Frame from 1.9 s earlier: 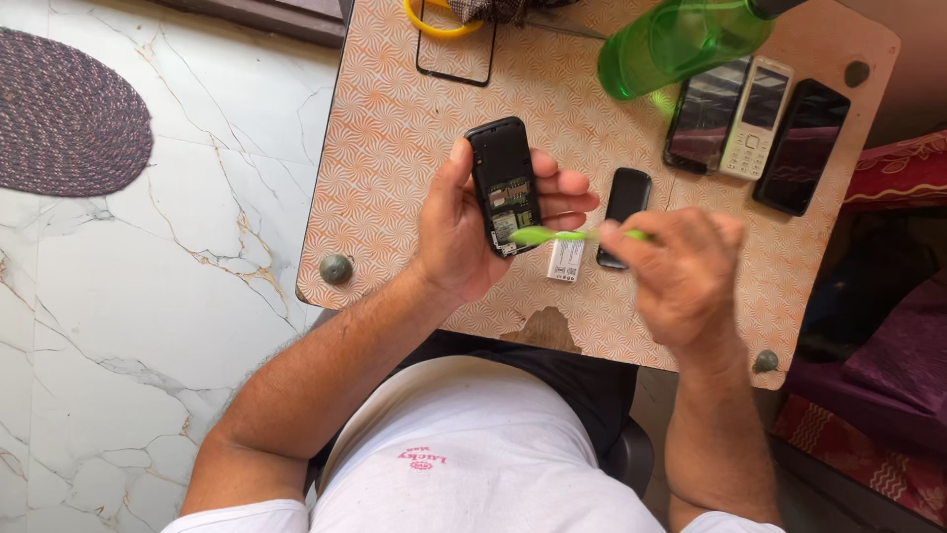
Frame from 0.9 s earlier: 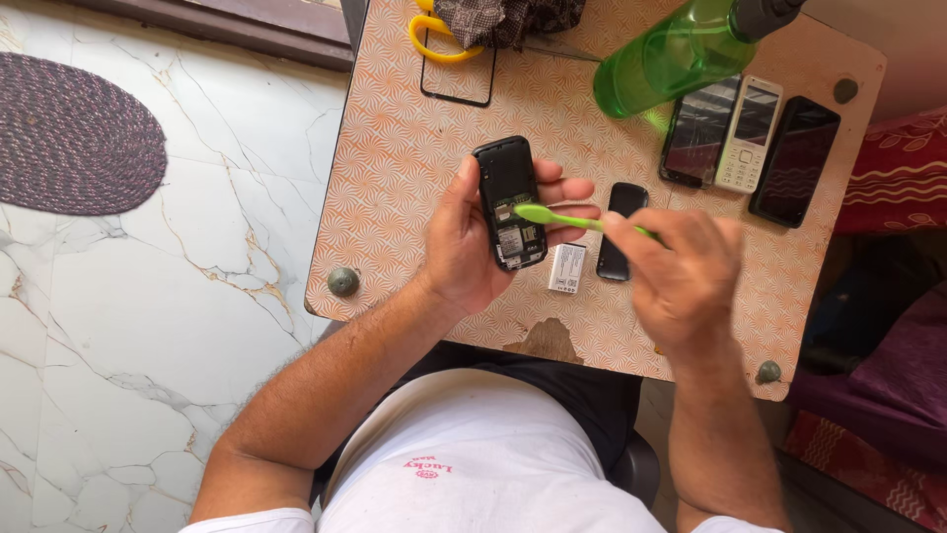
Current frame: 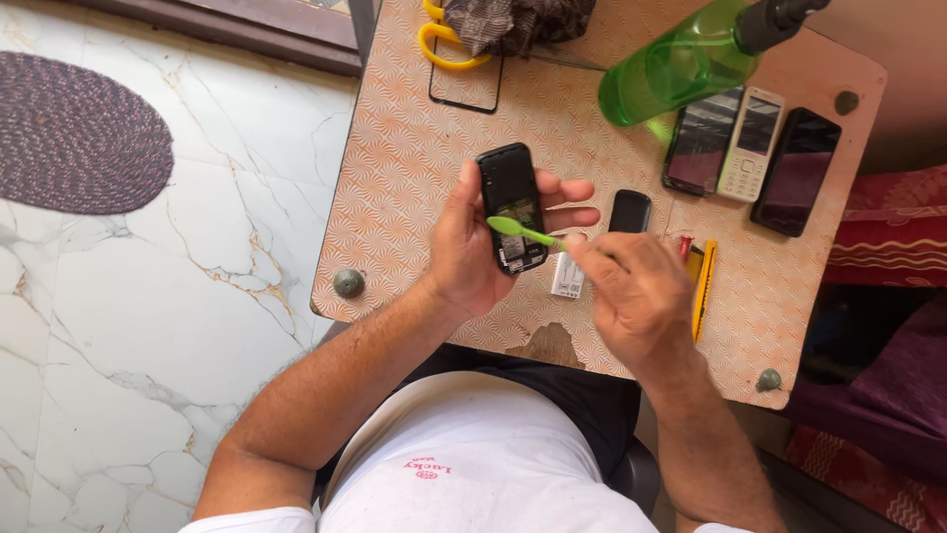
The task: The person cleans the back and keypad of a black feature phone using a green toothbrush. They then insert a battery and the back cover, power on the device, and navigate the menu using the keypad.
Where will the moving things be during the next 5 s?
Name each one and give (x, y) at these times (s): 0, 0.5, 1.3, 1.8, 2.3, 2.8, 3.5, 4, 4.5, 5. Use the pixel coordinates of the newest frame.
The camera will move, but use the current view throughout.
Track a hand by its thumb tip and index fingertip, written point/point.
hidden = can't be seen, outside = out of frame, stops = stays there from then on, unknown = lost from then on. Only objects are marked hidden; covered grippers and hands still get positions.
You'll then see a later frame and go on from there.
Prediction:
black feature phone: (513, 207) (526, 222) (529, 231) (532, 238) (535, 240) (527, 232) (510, 222) (505, 216) stops
green toothbrush: (565, 244) (596, 224) (598, 262) (601, 268) (610, 281) (633, 249) (608, 272) (576, 272) (576, 287) (590, 266)
left hand: (460, 160)/(550, 181) (505, 185)/(570, 199) (475, 168)/(585, 191) (511, 179)/(575, 208) (498, 176)/(578, 198) (487, 175)/(567, 196) (464, 192)/(558, 175) (447, 193)/(545, 172) (437, 189)/(534, 170) (438, 189)/(541, 176)
right hand: (600, 264)/(574, 240) (627, 235)/(604, 222) (641, 272)/(616, 263) (547, 261)/(559, 247) (556, 260)/(564, 245) (621, 271)/(625, 242) (628, 280)/(614, 268) (593, 291)/(584, 269) (616, 302)/(585, 281) (621, 278)/(602, 266)

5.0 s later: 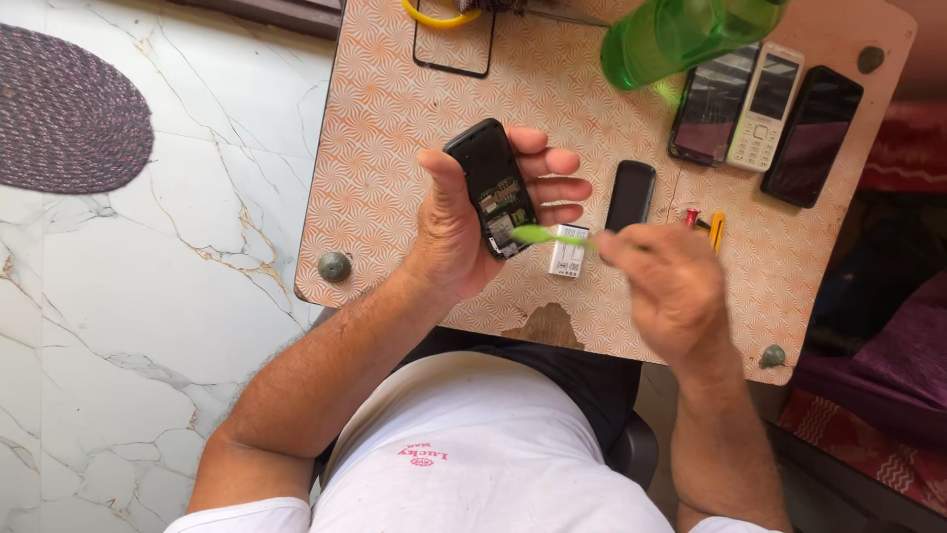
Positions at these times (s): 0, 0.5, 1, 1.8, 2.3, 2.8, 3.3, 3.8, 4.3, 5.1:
black feature phone: (493, 190) (495, 191) (497, 194) (520, 220) (501, 200) (493, 201) (493, 191) (495, 202) (498, 198) (488, 186)
green toothbrush: (590, 243) (567, 237) (567, 224) (580, 212) (581, 237) (551, 235) (558, 234) (540, 238) (539, 245) (568, 259)
left hand: (424, 161)/(538, 146) (429, 165)/(538, 144) (414, 143)/(550, 146) (458, 147)/(581, 171) (432, 131)/(548, 147) (420, 131)/(547, 140) (415, 129)/(540, 136) (426, 132)/(553, 131) (423, 123)/(549, 126) (411, 118)/(540, 113)
right hand: (623, 255)/(603, 243) (578, 256)/(574, 229) (581, 247)/(572, 224) (611, 232)/(588, 206) (611, 257)/(591, 234) (561, 258)/(557, 230) (580, 262)/(567, 234) (568, 265)/(552, 236) (572, 263)/(557, 233) (594, 280)/(579, 254)

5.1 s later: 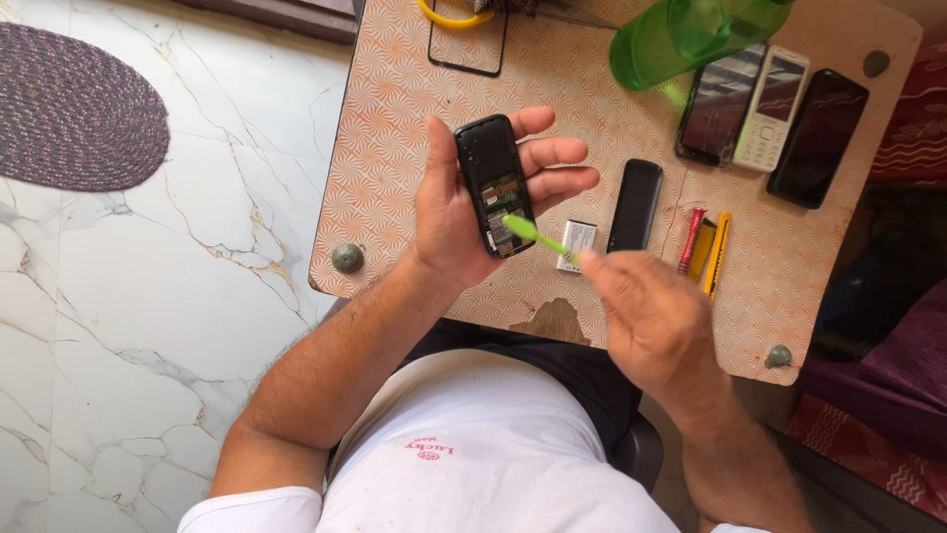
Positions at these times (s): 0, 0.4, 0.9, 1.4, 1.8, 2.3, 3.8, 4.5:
green toothbrush: (574, 258) (592, 247) (544, 262) (590, 256) (587, 251) (566, 238) (588, 251) (569, 261)
right hand: (600, 279)/(585, 252) (629, 262)/(594, 244) (566, 290)/(552, 256) (612, 277)/(596, 251) (616, 271)/(593, 249) (583, 257)/(569, 227) (620, 275)/(591, 249) (607, 273)/(579, 255)

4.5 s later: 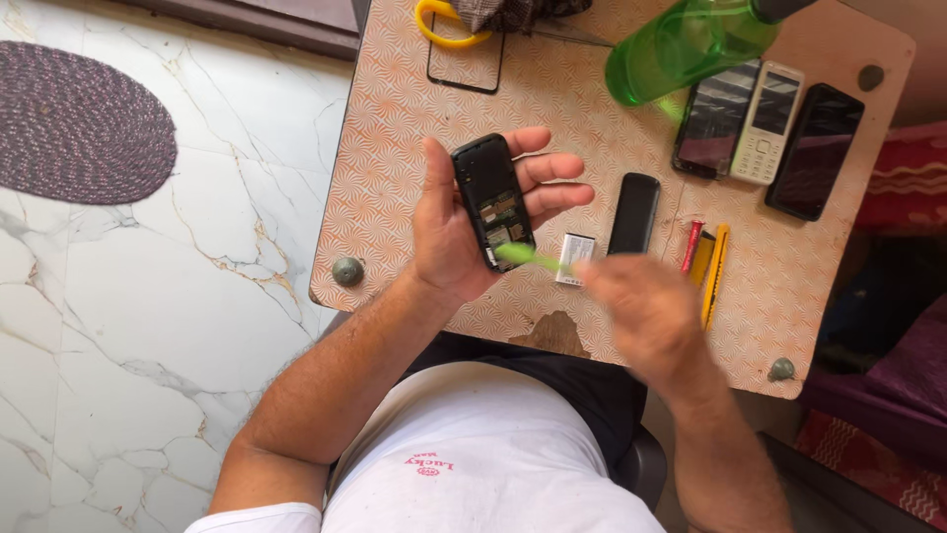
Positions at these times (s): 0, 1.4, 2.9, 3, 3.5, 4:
black feature phone: (494, 203) (500, 195) (529, 205) (508, 210) (498, 220) (509, 235)
green toothbrush: (571, 271) (619, 259) (589, 234) (592, 231) (551, 257) (564, 225)
left hand: (421, 138)/(546, 132) (493, 144)/(502, 156) (459, 146)/(521, 164) (427, 135)/(513, 156) (423, 143)/(518, 154) (438, 156)/(534, 179)
right hand: (609, 283)/(581, 265) (624, 274)/(629, 252) (593, 272)/(593, 223) (597, 258)/(607, 223) (573, 280)/(560, 263) (582, 258)/(567, 223)

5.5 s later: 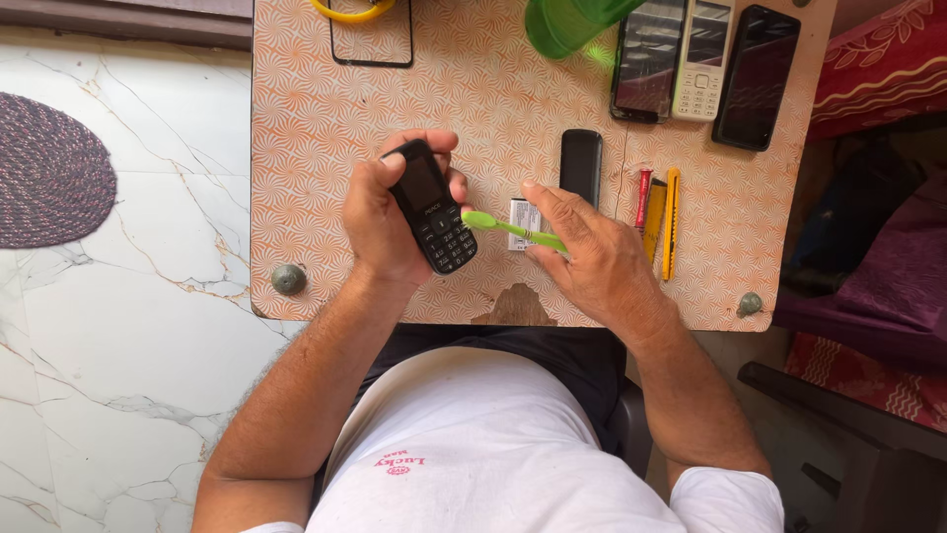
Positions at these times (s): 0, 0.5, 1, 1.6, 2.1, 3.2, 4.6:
black feature phone: (429, 207) (424, 194) (419, 186) (422, 179) (415, 178) (404, 172) (437, 187)
green toothbrush: (536, 237) (529, 214) (463, 252) (437, 270) (449, 305) (455, 263) (456, 204)
left hand: (391, 153)/(443, 137) (355, 128)/(432, 113) (339, 126)/(424, 93) (354, 126)/(425, 89) (337, 127)/(414, 84) (326, 125)/(403, 80) (369, 123)/(456, 102)
right hand: (523, 255)/(526, 185) (533, 237)/(543, 183) (497, 268)/(481, 239) (486, 282)/(459, 244) (499, 310)/(469, 272) (511, 288)/(478, 252) (507, 230)/(476, 190)

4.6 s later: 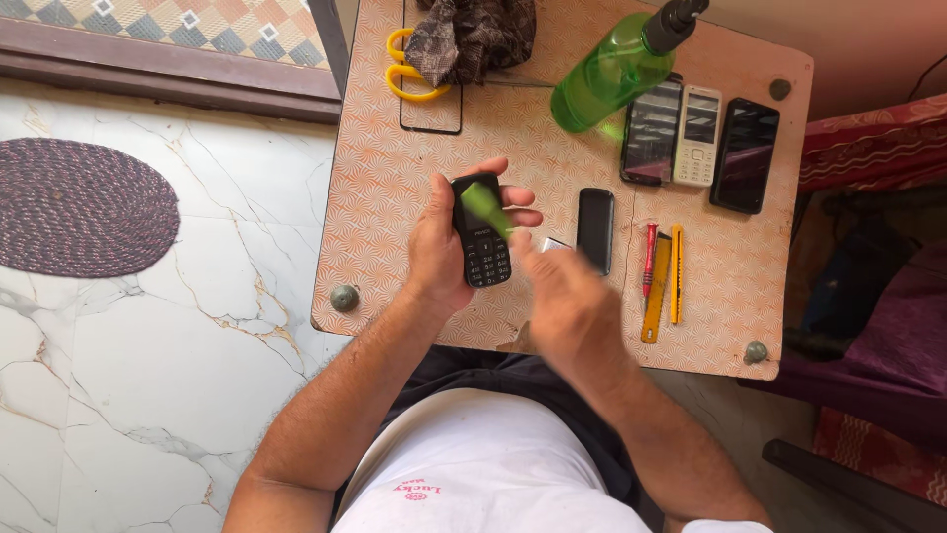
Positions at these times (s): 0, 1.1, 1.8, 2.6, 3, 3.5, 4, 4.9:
black feature phone: (481, 230) (475, 224) (489, 210) (489, 214) (489, 213) (497, 222) (502, 223) (508, 228)
green toothbrush: (513, 234) (624, 227) (615, 216) stops
white phone battery: (553, 249) (553, 249) (553, 249) (568, 250) (561, 244) (559, 246) (567, 237) (503, 251)
left hand: (431, 174)/(502, 162) (460, 201)/(480, 181) (488, 187)/(496, 177) (474, 185)/(510, 165) (458, 177)/(513, 171) (457, 180)/(526, 181) (454, 177)/(534, 186) (459, 182)/(541, 197)
right hand: (541, 268)/(519, 231) (625, 259)/(632, 231) (558, 282)/(575, 239) (587, 243)/(575, 215) (580, 247)/(582, 206) (578, 236)/(573, 216) (580, 252)/(591, 234) (519, 244)/(520, 227)

